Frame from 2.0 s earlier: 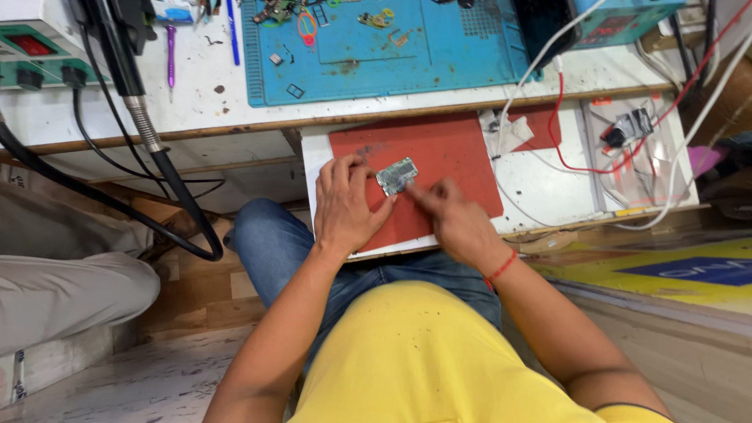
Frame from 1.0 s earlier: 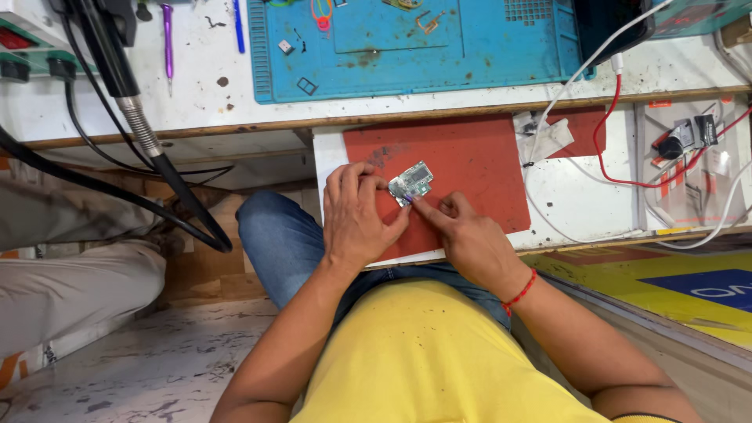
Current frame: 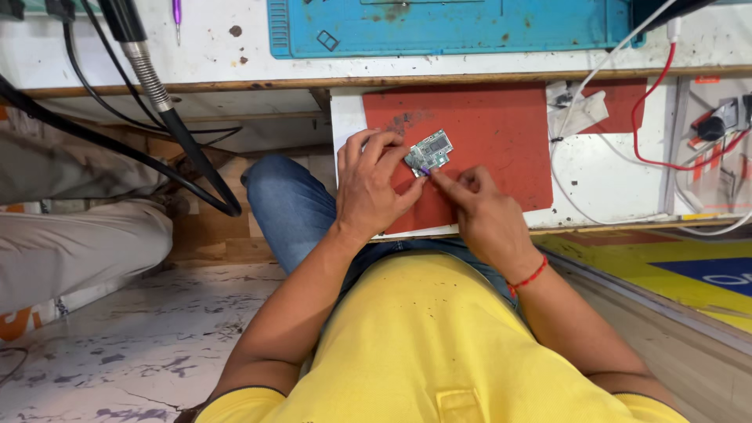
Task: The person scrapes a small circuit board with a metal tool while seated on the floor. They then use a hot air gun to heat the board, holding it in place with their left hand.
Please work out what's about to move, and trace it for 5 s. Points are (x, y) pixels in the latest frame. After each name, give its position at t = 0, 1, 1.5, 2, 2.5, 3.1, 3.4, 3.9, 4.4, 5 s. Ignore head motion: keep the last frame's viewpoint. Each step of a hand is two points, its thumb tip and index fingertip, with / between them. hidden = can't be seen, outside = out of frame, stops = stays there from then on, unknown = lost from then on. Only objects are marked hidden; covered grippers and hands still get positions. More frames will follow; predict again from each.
small purple-handled brush: (424, 172) (443, 137) (434, 156) (422, 171) (430, 158) (419, 162) (431, 159) (442, 142) (446, 137) (421, 169)
right hand: (462, 198)/(434, 169) (477, 185)/(453, 146) (474, 193)/(444, 157) (469, 199)/(430, 166) (472, 193)/(435, 160) (464, 192)/(427, 161) (471, 190)/(439, 158) (470, 187)/(447, 152) (474, 186)/(452, 148) (460, 199)/(428, 168)

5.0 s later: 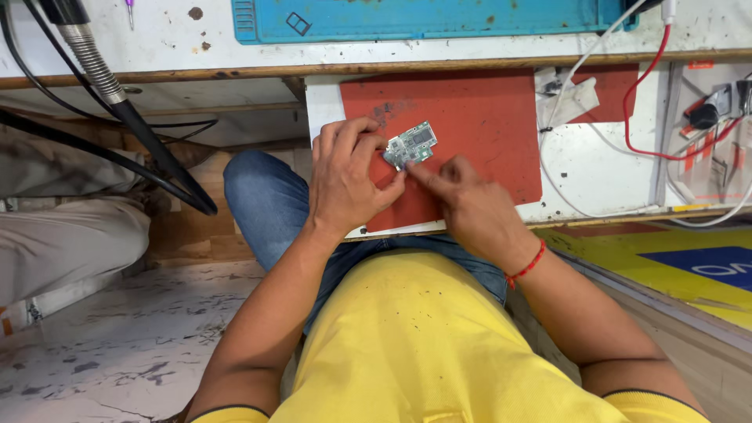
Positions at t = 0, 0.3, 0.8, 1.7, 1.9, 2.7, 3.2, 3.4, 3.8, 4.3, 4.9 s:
small purple-handled brush: (404, 162) (428, 129) (429, 128) (404, 148) (411, 155) (421, 139) (405, 161) (421, 147) (438, 135) (421, 133) (411, 151)
right hand: (446, 192)/(411, 161) (461, 171)/(435, 137) (463, 176)/(437, 137) (443, 190)/(411, 149) (450, 188)/(415, 153) (457, 178)/(427, 142) (449, 195)/(415, 159) (460, 195)/(428, 152) (468, 175)/(446, 137) (456, 176)/(428, 144) (456, 187)/(421, 156)

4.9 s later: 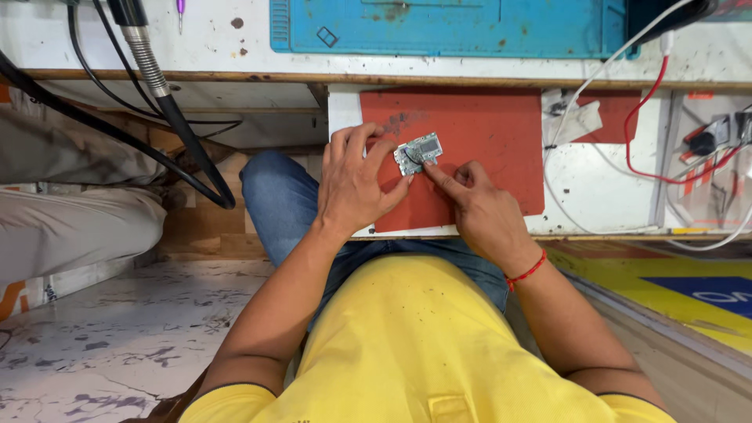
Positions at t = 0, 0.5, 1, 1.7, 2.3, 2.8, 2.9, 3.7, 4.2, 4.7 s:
small purple-handled brush: (421, 162) (421, 168) (433, 170) (433, 168) (416, 167) (414, 166) (430, 142) (403, 156) (415, 179) (446, 156)
right hand: (462, 198)/(430, 167) (458, 197)/(426, 168) (461, 197)/(430, 162) (463, 202)/(435, 164) (451, 199)/(423, 165) (449, 200)/(421, 168) (460, 186)/(438, 150) (438, 199)/(414, 163) (450, 207)/(423, 177) (475, 197)/(452, 159)

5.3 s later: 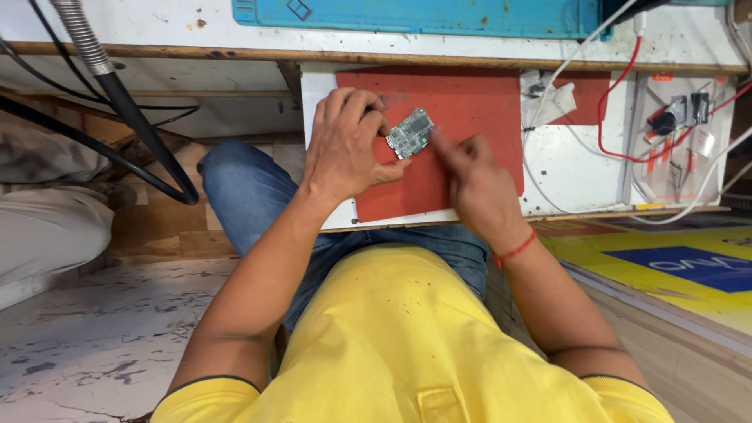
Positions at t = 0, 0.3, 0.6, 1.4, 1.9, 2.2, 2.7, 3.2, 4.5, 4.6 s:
small purple-handled brush: (429, 130) (407, 157) (418, 148) (429, 121) (423, 133) (412, 152) (432, 142) (422, 138) (407, 144) (431, 116)
left hand: (400, 164)/(382, 138) (399, 164)/(384, 135) (401, 162)/(384, 133) (399, 159)/(384, 134) (401, 158)/(385, 132) (400, 159)/(385, 132) (404, 155)/(387, 130) (402, 159)/(388, 134) (400, 152)/(389, 121) (405, 154)/(387, 121)
right hand: (461, 178)/(436, 136) (448, 187)/(417, 153) (454, 180)/(425, 148) (454, 169)/(434, 130) (458, 178)/(433, 140) (454, 186)/(423, 147) (460, 176)/(437, 132) (461, 183)/(434, 148) (446, 176)/(418, 142) (458, 158)/(438, 123)

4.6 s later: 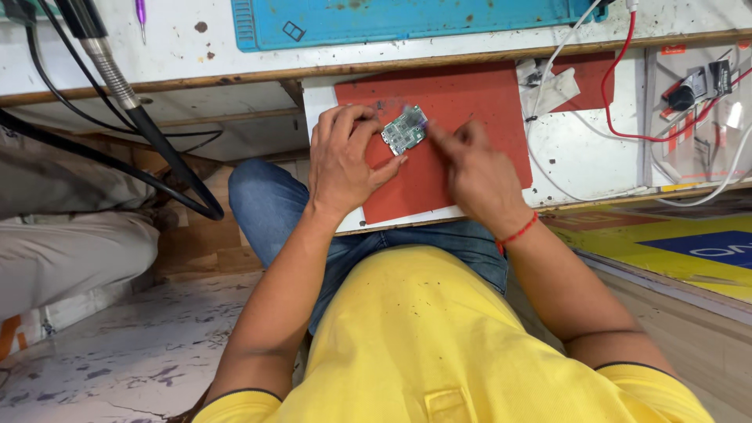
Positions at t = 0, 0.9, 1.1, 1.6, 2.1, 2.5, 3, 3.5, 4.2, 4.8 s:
small purple-handled brush: (423, 122) (405, 144) (403, 146) (398, 149) (403, 157) (416, 134) (407, 145) (405, 147) (423, 115) (407, 147)
right hand: (454, 161)/(430, 128) (443, 178)/(412, 144) (444, 177)/(409, 144) (439, 177)/(403, 143) (444, 183)/(407, 149) (454, 172)/(424, 137) (448, 175)/(415, 143) (446, 175)/(411, 144) (459, 169)/(437, 127) (441, 178)/(414, 142)

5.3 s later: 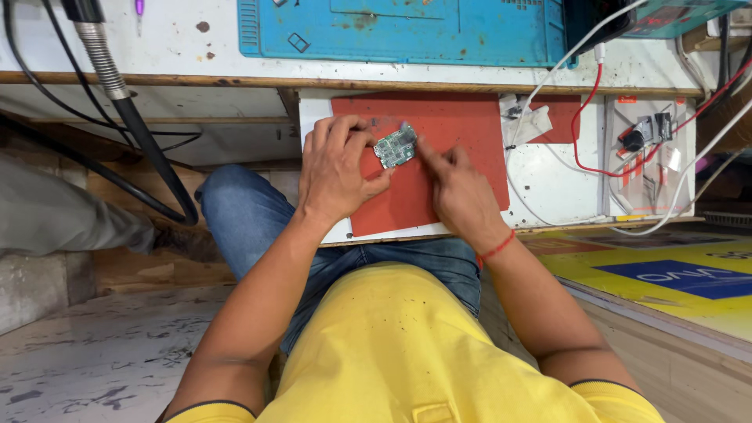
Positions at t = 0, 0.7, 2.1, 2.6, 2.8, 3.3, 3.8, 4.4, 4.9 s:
small purple-handled brush: (414, 137) (406, 146) (395, 153) (396, 153) (403, 142) (405, 151) (408, 157) (412, 154) (411, 149)
left hand: (385, 173)/(370, 144) (386, 170)/(373, 140) (384, 169)/(369, 135) (385, 169)/(372, 135) (385, 169)/(372, 131) (387, 168)/(373, 137) (387, 171)/(375, 138) (388, 171)/(379, 129) (389, 171)/(376, 141)
right hand: (441, 177)/(419, 140) (437, 176)/(413, 150) (427, 178)/(400, 150) (431, 178)/(401, 147) (434, 174)/(408, 143) (445, 185)/(412, 153) (445, 188)/(416, 160) (437, 179)/(409, 147) (442, 185)/(419, 153)

